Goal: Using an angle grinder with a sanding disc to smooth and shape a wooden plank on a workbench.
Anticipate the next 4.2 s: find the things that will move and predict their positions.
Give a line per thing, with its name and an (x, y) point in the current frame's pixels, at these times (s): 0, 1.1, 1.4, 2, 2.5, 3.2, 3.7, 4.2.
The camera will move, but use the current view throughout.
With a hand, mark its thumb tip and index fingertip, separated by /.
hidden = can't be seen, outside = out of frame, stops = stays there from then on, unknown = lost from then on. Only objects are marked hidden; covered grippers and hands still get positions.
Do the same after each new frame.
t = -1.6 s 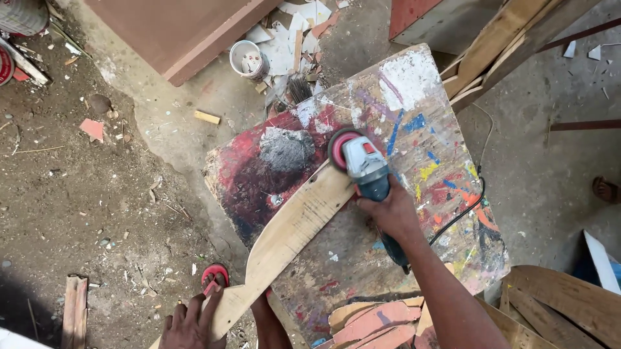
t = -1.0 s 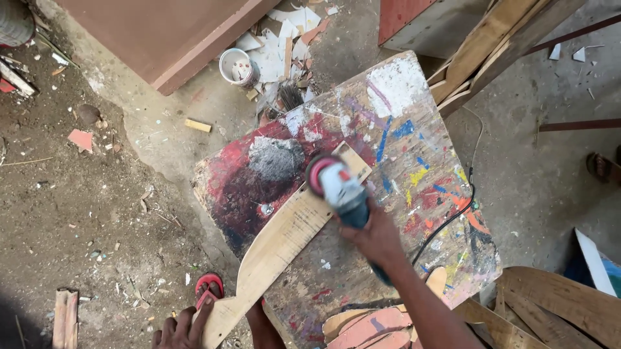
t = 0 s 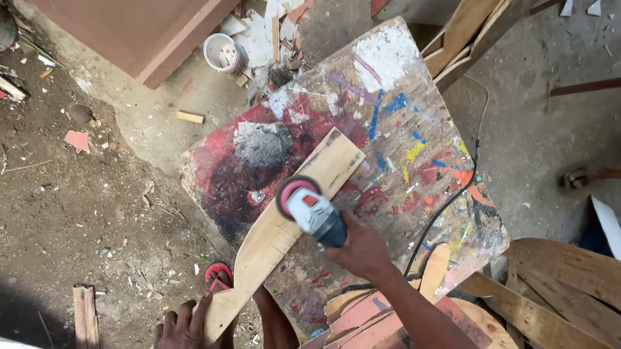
angle grinder with pink sanding disc: (324, 223) (329, 228) (400, 182) (408, 270) (389, 295) (344, 307) (351, 308) (325, 313)
pale sanded plank with curved edge: (252, 271) (255, 272) (256, 283) (249, 249) (251, 199) (256, 189) (260, 183) (207, 174)
left hand: (218, 330)/(206, 294) (240, 312)/(210, 303) (248, 326)/(214, 303) (201, 333)/(205, 316) (181, 287)/(181, 275) (187, 342)/(189, 330) (179, 341)/(173, 343) (159, 342)/(138, 309)
right hand: (324, 251)/(335, 217) (330, 252)/(342, 222) (383, 206)/(397, 179) (396, 290)/(407, 264) (371, 315)/(386, 298) (330, 334)/(349, 300) (337, 336)/(353, 309) (305, 343)/(327, 307)

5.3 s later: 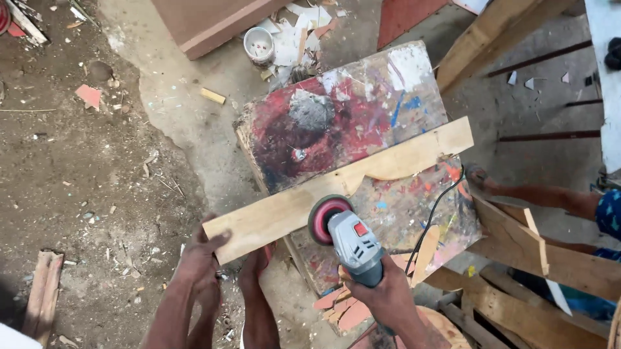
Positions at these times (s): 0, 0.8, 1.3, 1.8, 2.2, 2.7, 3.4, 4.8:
angle grinder with pink sanding disc: (361, 260) (325, 254) (350, 227) (436, 198) (365, 219) (349, 223) (286, 219) (392, 161)
pale sanded plank with curved edge: (349, 176) (328, 159) (340, 135) (354, 108) (371, 111) (352, 129) (357, 112) hidden
left hand: (228, 236)/(215, 219) (202, 235)/(196, 223) unknown
right hand: (346, 279)/(359, 256) (326, 294)/(340, 257) (357, 260)/(357, 235) (436, 225)/(430, 202) (352, 245)/(359, 219) (340, 257)/(355, 234) (290, 256)/(304, 227) (382, 181)/(394, 167)

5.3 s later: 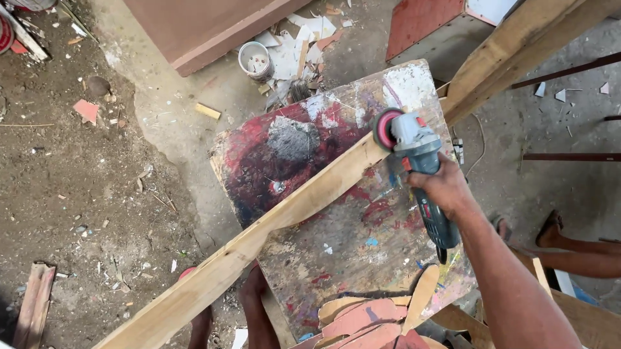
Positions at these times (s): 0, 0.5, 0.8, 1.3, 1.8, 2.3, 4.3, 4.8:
angle grinder with pink sanding disc: (423, 170) (479, 167) (443, 248) (336, 336) (329, 329) (380, 257) (559, 122) (457, 234)
pale sanded plank with curved edge: hidden (247, 230) (322, 177) (340, 188) (345, 188) (348, 189) hidden (387, 160)
right hand: (405, 182)/(416, 172) (456, 176)/(464, 167) (418, 279)/(424, 260) outside/(335, 331) outside/(326, 328) (367, 300)/(373, 265) (540, 122)/(545, 122) (442, 242)/(448, 230)

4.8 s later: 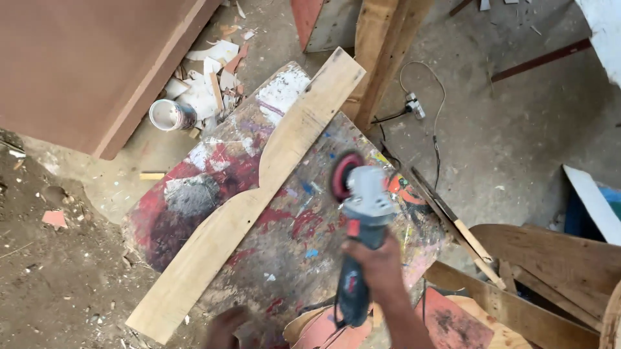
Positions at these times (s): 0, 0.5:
angle grinder with pink sanding disc: (361, 233) (313, 256)
left hand: (256, 336)/(251, 315) (316, 309)/(289, 262)
right hand: (343, 247)/(355, 229) (291, 272)/(313, 255)

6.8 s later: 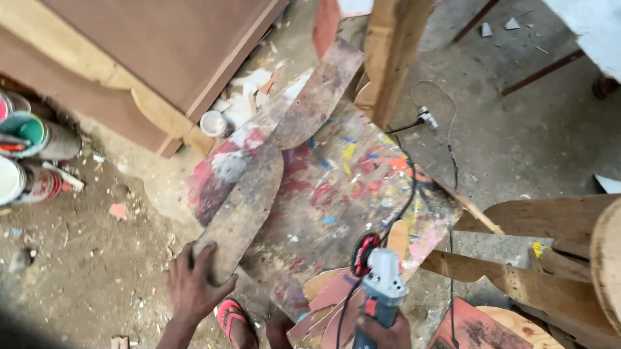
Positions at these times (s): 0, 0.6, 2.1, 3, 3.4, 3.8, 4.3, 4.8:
angle grinder with pink sanding disc: (381, 296) (238, 293) (254, 258) (241, 255) (258, 274) (256, 281) (257, 278) (281, 272)
weathered gray-brown plank with curved edge: (274, 147) (252, 166) (252, 166) (252, 166) (252, 166) (252, 166) (269, 161) (309, 186)
left hand: (234, 282)/(213, 244) (252, 314)/(247, 316) (257, 261)/(261, 270) (243, 262)/(241, 266) (264, 295)/(265, 295) (262, 301)/(265, 306) (192, 288)/(181, 278) (209, 277)/(202, 268)
right hand: (359, 319)/(363, 308) (253, 311)/(265, 293) (263, 290)/(276, 271) (257, 277)/(267, 272) (260, 301)/(273, 278) (263, 304)/(269, 292) (251, 308)/(265, 287) (275, 299)/(287, 282)

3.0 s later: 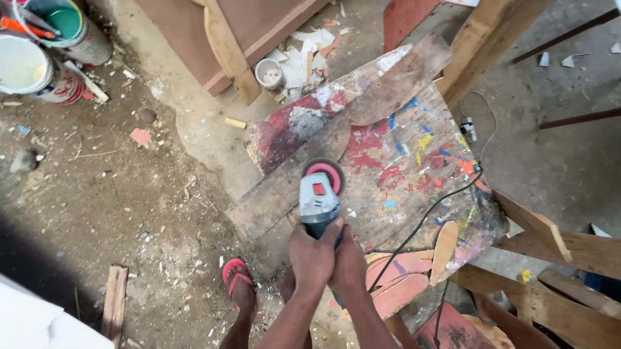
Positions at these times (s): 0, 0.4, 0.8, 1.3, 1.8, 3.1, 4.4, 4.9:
angle grinder with pink sanding disc: (321, 215) (333, 239) (326, 245) (324, 242) (345, 241) (353, 210) (311, 221) (349, 202)
weathered gray-brown plank with curved edge: (343, 124) (343, 124) (343, 124) (343, 126) (378, 163) (381, 162) (378, 164) (376, 166)
left hand: (337, 223)/(325, 226) (349, 261)/(338, 261) (340, 266)/(333, 271) (245, 236)/(228, 223) (266, 229)/(252, 218) (264, 241)/(257, 237) (259, 243)/(261, 252) (257, 252)/(262, 258)
right hand: (328, 241)/(336, 238) (330, 265)/(339, 245) (330, 269)/(332, 258) (317, 270)/(328, 253) (338, 266)/(348, 253) (347, 233)/(360, 216) (317, 249)/(330, 231) (347, 226)/(359, 210)

